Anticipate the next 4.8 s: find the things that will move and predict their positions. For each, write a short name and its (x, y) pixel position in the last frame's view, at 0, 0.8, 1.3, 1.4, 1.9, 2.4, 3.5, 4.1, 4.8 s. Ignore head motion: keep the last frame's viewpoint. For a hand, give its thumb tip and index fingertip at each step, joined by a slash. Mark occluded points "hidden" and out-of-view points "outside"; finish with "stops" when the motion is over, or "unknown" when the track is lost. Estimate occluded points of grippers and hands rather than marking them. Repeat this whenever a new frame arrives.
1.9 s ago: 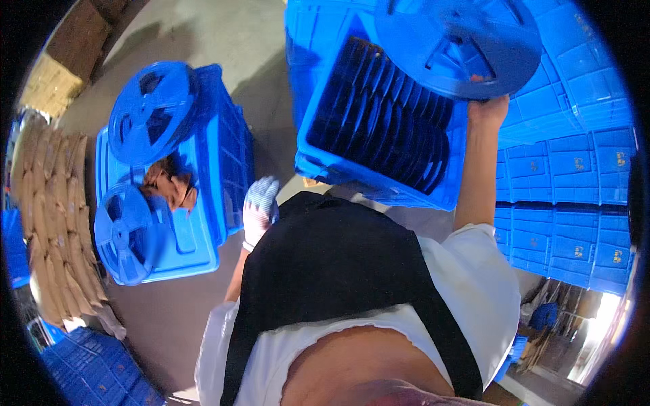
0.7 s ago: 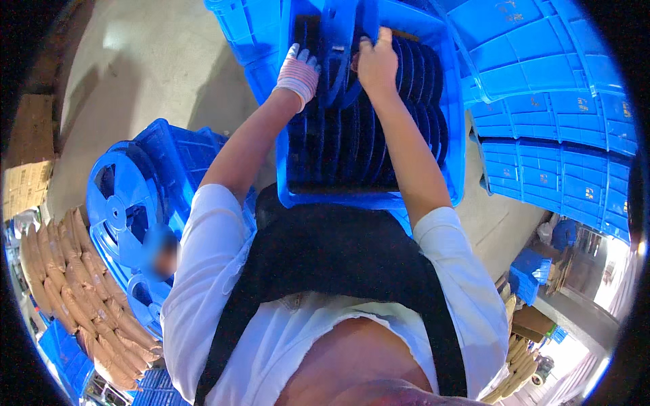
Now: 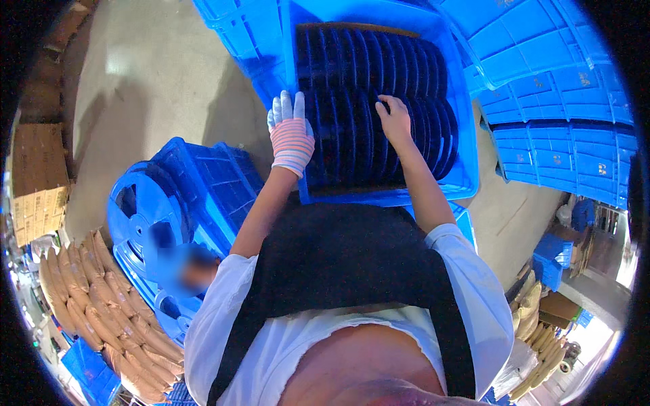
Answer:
blue plastic reel: hidden (347, 71) outside hidden (187, 362) (189, 335) (177, 321) stops
blue plastic reel: hidden hidden hidden hidden hidden hidden (339, 328) (269, 351) (467, 45)
left hand: (304, 121)/(298, 94) (312, 117)/(312, 91) (312, 189)/(289, 176) (312, 214)/(288, 205) (312, 302)/(293, 310) (350, 282)/(348, 280) (354, 336)/(356, 331) (357, 361)/(357, 346) (320, 192)/(325, 180)
right hand: (378, 103)/(381, 97) (349, 51)/(352, 49) outside outside (184, 334)/(188, 355) (212, 321)/(190, 327) (322, 300)/(314, 302) (342, 279)/(314, 303) (517, 108)/(500, 82)

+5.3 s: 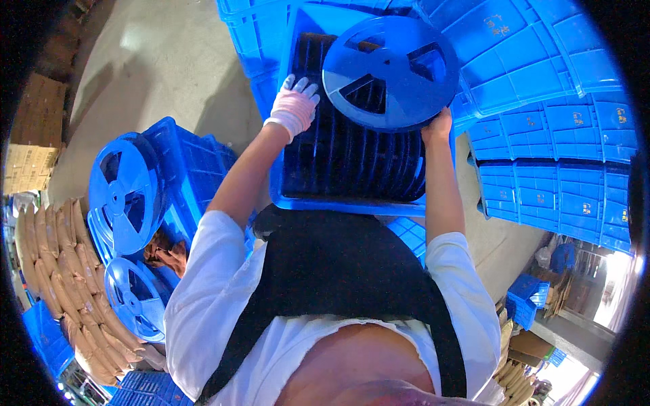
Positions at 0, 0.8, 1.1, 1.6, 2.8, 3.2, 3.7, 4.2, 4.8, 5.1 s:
blue plastic reel: (389, 67) (338, 71) (333, 75) (330, 72) hidden hidden hidden hidden hidden hidden
blue plastic reel: hidden hidden hidden hidden hidden hidden hidden (359, 149) (359, 136) (444, 105)
left hand: (309, 111)/(316, 97) (296, 101)/(296, 87) (297, 99)/(298, 86) (289, 100)/(294, 88) (281, 72)/(278, 51) (285, 79)/(278, 56) (284, 79)/(277, 55) (291, 77)/(290, 55) (327, 164)/(337, 138) (329, 163)/(354, 143)
right hand: (439, 97)/(433, 87) (344, 40)/(346, 42) (332, 53)/(351, 42) (439, 46)/(425, 21) (452, 78)/(436, 85) (351, 85)/(357, 88) (341, 132)/(349, 129) (356, 158)/(369, 141) (378, 130)/(381, 127) (544, 122)/(545, 102)

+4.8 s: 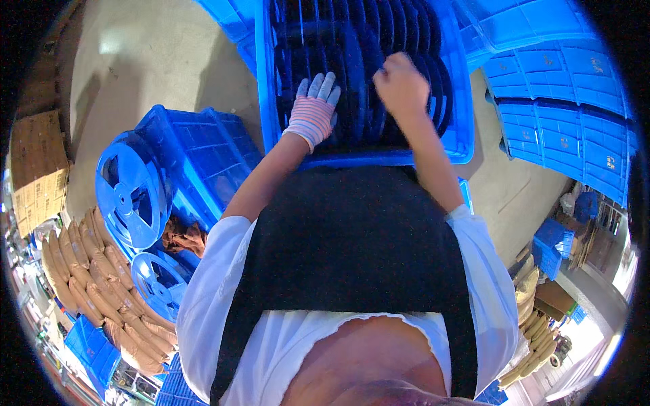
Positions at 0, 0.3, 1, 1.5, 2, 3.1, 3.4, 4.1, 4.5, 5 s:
blue plastic reel: (361, 81) (451, 37) (401, 59) (400, 59) (408, 56) (357, 93) (359, 98) hidden hidden hidden
left hand: (331, 115)/(337, 86) (333, 114)/(357, 89) (332, 110)/(348, 92) (333, 108)/(348, 91) (335, 104)/(336, 92) (324, 103)/(337, 92) (329, 107)/(343, 93) (331, 109)/(349, 92) (330, 106)/(348, 89) (326, 91)/(336, 75)
right hand: (380, 72)/(384, 69) (575, 65)/(573, 41) (454, 117)/(447, 108) (453, 87)/(444, 84) (470, 105)/(463, 104) (351, 96)/(345, 93) (359, 132)/(354, 124) (372, 105)/(376, 102) (358, 90)/(367, 82) (357, 75)/(362, 59)

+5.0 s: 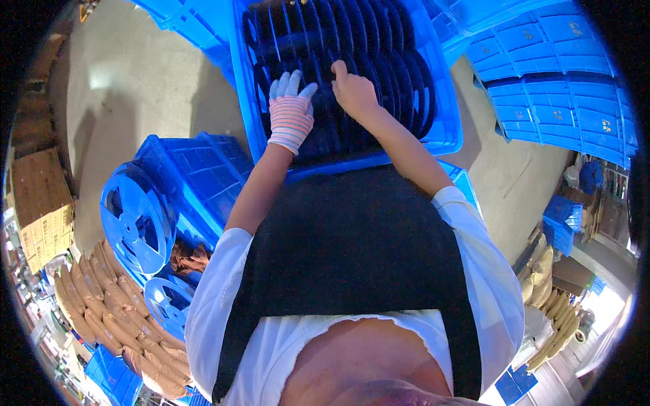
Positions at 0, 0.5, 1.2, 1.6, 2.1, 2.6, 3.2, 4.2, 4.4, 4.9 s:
blue plastic reel: hidden hidden (359, 100) (360, 98) (441, 9) (403, 34) (370, 72) (352, 99) hidden hidden
blue plastic reel: hidden hidden hidden hidden hidden hidden hidden (365, 96) (365, 96) (358, 84)
left hand: (307, 102)/(315, 85) (305, 102)/(311, 83) (326, 118)/(331, 102) (332, 128)/(331, 121) (337, 126)/(345, 111) (331, 122)/(337, 114) (330, 126)/(338, 115) (330, 127)/(340, 110) (333, 125)/(349, 104) (334, 121)/(353, 97)
right hand: (335, 82)/(337, 65) (335, 97)/(337, 78) (351, 95)/(359, 87) (363, 90)/(367, 87) (546, 50)/(551, 31) (467, 85)/(462, 83) (405, 92)/(399, 90) (354, 98)/(358, 87) (355, 85)/(359, 87) (379, 87)/(383, 93)

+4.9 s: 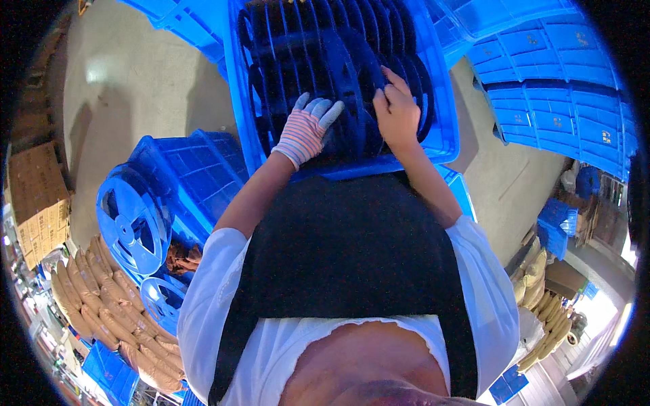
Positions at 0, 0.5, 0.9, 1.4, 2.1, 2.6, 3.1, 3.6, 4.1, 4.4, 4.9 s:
blue plastic reel: (355, 89) (374, 82) (348, 104) (348, 105) hidden hidden hidden hidden hidden hidden hidden
blue plastic reel: hidden hidden hidden (365, 103) (358, 104) (440, 32) (436, 31) (397, 73) (354, 91) (353, 105) hidden
left hand: (330, 126)/(350, 103) (325, 127)/(343, 102) (330, 127)/(335, 107) (326, 127)/(340, 111) (325, 127)/(338, 107) (326, 127)/(341, 109) (325, 127)/(337, 109) (326, 124)/(338, 110) (325, 118)/(333, 105) (312, 105)/(315, 93) (312, 106)/(315, 92)
right hand: (377, 94)/(381, 99) (412, 106)/(416, 110) (346, 103)/(349, 107) (355, 100)/(360, 97) (348, 90)/(352, 83) (536, 45)/(537, 33) (480, 96)/(479, 87) (445, 113)/(439, 113) (359, 115)/(354, 115) (375, 115)/(362, 104) (365, 110)/(362, 99)

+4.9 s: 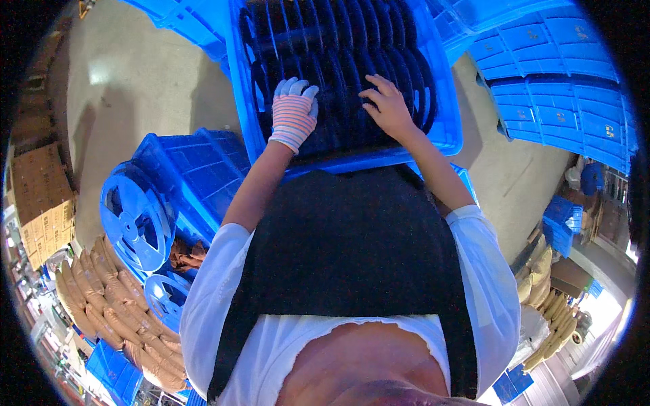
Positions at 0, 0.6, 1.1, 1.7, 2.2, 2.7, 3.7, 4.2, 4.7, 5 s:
blue plastic reel: hidden hidden hidden hidden hidden hidden outside outside (160, 287) (175, 302)
left hand: (314, 102)/(316, 88) (314, 107)/(313, 85) (314, 108)/(312, 81) (313, 106)/(300, 77) (315, 107)/(300, 77) (320, 108)/(308, 77) (313, 95)/(307, 82) (301, 120)/(292, 99) (353, 274)/(336, 277) (363, 260)/(352, 263)
right hand: (367, 105)/(364, 94) (346, 111)/(353, 101) (345, 111)/(351, 100) (341, 113)/(352, 92) (338, 112)/(354, 105) (347, 83)/(357, 74) outside outside (179, 243)/(171, 237) (176, 266)/(178, 266)

